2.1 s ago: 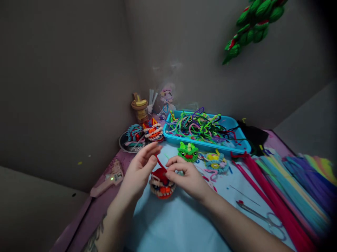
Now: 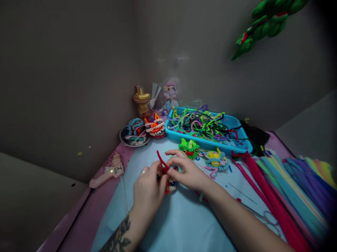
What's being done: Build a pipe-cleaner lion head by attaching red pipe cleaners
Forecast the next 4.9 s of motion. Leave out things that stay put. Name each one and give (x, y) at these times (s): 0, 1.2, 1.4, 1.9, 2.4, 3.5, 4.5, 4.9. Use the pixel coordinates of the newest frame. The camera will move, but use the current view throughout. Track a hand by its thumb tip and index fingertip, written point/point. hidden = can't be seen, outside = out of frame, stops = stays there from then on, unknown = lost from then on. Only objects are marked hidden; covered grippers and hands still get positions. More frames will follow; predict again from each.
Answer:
red and orange pipe-cleaner lion head with red stem: (168, 182) (170, 180) (170, 180) (170, 179) (172, 178) (171, 181) (183, 166) (185, 140)
left hand: (164, 176)/(163, 167) (166, 174)/(163, 162) (167, 174)/(164, 161) (167, 174)/(163, 162) (169, 175)/(166, 162) (160, 162)/(160, 160) (181, 137)/(178, 135) (176, 87)/(170, 91)
right hand: (170, 171)/(167, 172) (168, 169)/(170, 169) (168, 170)/(169, 170) (168, 166)/(170, 167) (170, 163)/(172, 164) (187, 148)/(186, 150) (192, 153)/(187, 139) (212, 145)/(205, 138)

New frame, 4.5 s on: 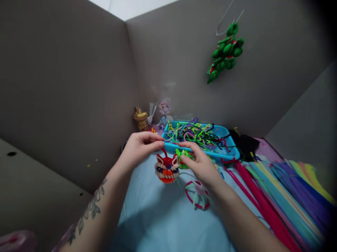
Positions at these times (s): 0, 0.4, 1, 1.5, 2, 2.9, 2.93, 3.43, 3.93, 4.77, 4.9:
red and orange pipe-cleaner lion head with red stem: (167, 169) (157, 146) (161, 170) (163, 174) (161, 173) (160, 171) (159, 172) (163, 163) (178, 167) (174, 162) (174, 159)
left hand: (166, 146)/(165, 145) (154, 114)/(151, 115) (158, 150)/(156, 154) (153, 154)/(156, 158) (151, 152)/(153, 155) (150, 152)/(150, 147) (150, 152)/(150, 147) (123, 142)/(128, 141) (142, 145)/(142, 141) (143, 152)/(143, 151) (143, 153)/(142, 151)
right hand: (179, 159)/(175, 148) (192, 152)/(187, 146) (157, 156)/(157, 156) (155, 158)/(158, 161) (155, 156)/(156, 159) (155, 159)/(155, 163) (154, 159)/(154, 163) (165, 147)/(168, 149) (180, 141)/(183, 142) (178, 143)/(180, 143) (178, 143)/(180, 144)

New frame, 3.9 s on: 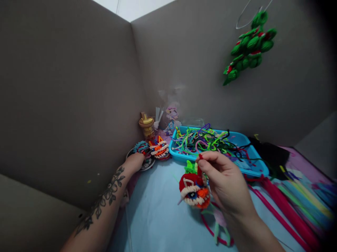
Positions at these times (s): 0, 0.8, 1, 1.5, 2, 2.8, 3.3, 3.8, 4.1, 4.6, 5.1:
red and orange pipe-cleaner lion head with red stem: (194, 191) (188, 182) (188, 179) (188, 183) (189, 194) (168, 193) stops
tiny metal ring: hidden hidden hidden hidden (142, 154) (176, 207) (226, 211) (226, 216) (227, 214) (228, 218) (227, 220)
left hand: (149, 156)/(149, 151) (149, 163)/(149, 162) (149, 164)/(149, 161) (150, 161)/(150, 158) (142, 155)/(142, 157) (169, 206)/(172, 211) (227, 215)/(228, 222) (222, 216)/(232, 217) (220, 217)/(232, 218) (218, 215)/(227, 220) (223, 219)/(231, 226)
right hand: (198, 160)/(200, 160) (194, 161)/(196, 161) (195, 161)/(197, 162) (195, 161)/(196, 162) (188, 167)/(190, 169) (188, 213)/(178, 212) (237, 219)/(227, 217) (228, 216)/(227, 224) (230, 217)/(227, 226) (233, 219)/(230, 215) (234, 221)/(230, 223)

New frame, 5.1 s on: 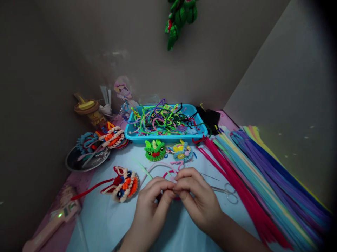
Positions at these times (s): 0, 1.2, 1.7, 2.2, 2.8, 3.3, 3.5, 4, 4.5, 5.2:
tiny metal ring: (174, 190) (169, 189) (174, 195) (169, 190) (170, 188) (168, 191) (168, 191) (169, 186) (169, 186) (166, 214)
left hand: (171, 190)/(177, 193) (166, 188)/(172, 190) (171, 195)/(178, 200) (166, 189)/(171, 190) (165, 188)/(172, 191) (165, 190)/(169, 192) (167, 190)/(169, 191) (173, 190)/(173, 190) (167, 188)/(170, 188) (165, 214)/(167, 221)
right hand: (179, 188)/(175, 193) (189, 180)/(185, 175) (182, 192)/(178, 202) (189, 175)/(186, 177) (174, 192)/(168, 190) (190, 169)/(187, 174) (194, 172)/(187, 174) (178, 194)/(169, 188) (173, 187)/(170, 192) (172, 219)/(166, 226)

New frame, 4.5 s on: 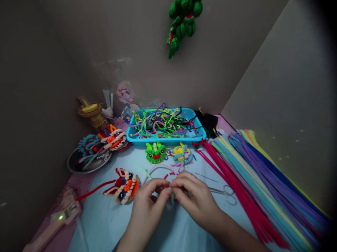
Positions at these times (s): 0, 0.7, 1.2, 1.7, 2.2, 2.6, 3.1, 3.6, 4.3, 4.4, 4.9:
tiny metal ring: (170, 187) (168, 214) (176, 185) (173, 191) hidden hidden hidden (169, 185) stops
left hand: (168, 188)/(172, 188) (167, 214)/(169, 221) (175, 185)/(176, 195) (171, 194)/(176, 199) (166, 201)/(178, 198) (166, 194)/(175, 194) (164, 192)/(174, 193) (169, 184)/(168, 194) (168, 183)/(169, 194) (168, 184)/(170, 194) (169, 188)/(172, 192)
right hand: (175, 187)/(171, 192) (174, 219)/(167, 226) (182, 187)/(175, 188) (179, 195)/(170, 193) (182, 195)/(171, 196) (181, 190)/(170, 192) (179, 187)/(171, 192) (176, 189)/(166, 186) (175, 188)/(168, 192) (176, 188)/(168, 192) (176, 189)/(172, 193)

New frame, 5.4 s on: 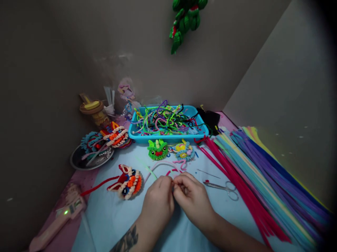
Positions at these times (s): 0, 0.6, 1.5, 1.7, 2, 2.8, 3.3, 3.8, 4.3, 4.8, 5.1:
tiny metal ring: (173, 181) (172, 179) (172, 179) (172, 179) (171, 180) (173, 178) (164, 174) (171, 178) (173, 180) stops
left hand: (168, 185)/(174, 191) (171, 180)/(172, 187) (170, 179)/(170, 190) (169, 180)/(171, 189) (169, 181)/(172, 190) (173, 177)/(171, 187) (169, 173)/(166, 184) (173, 176)/(171, 184) (172, 180)/(172, 192) (173, 181)/(174, 192) (176, 180)/(173, 193)
right hand: (178, 186)/(174, 191) (179, 181)/(173, 183) (177, 182)/(172, 186) (177, 182)/(171, 185) (177, 183)/(172, 187) (178, 180)/(173, 185) (190, 172)/(184, 174) (187, 174)/(183, 172) (179, 184)/(170, 184) (181, 183)/(176, 190) (187, 177)/(184, 182)

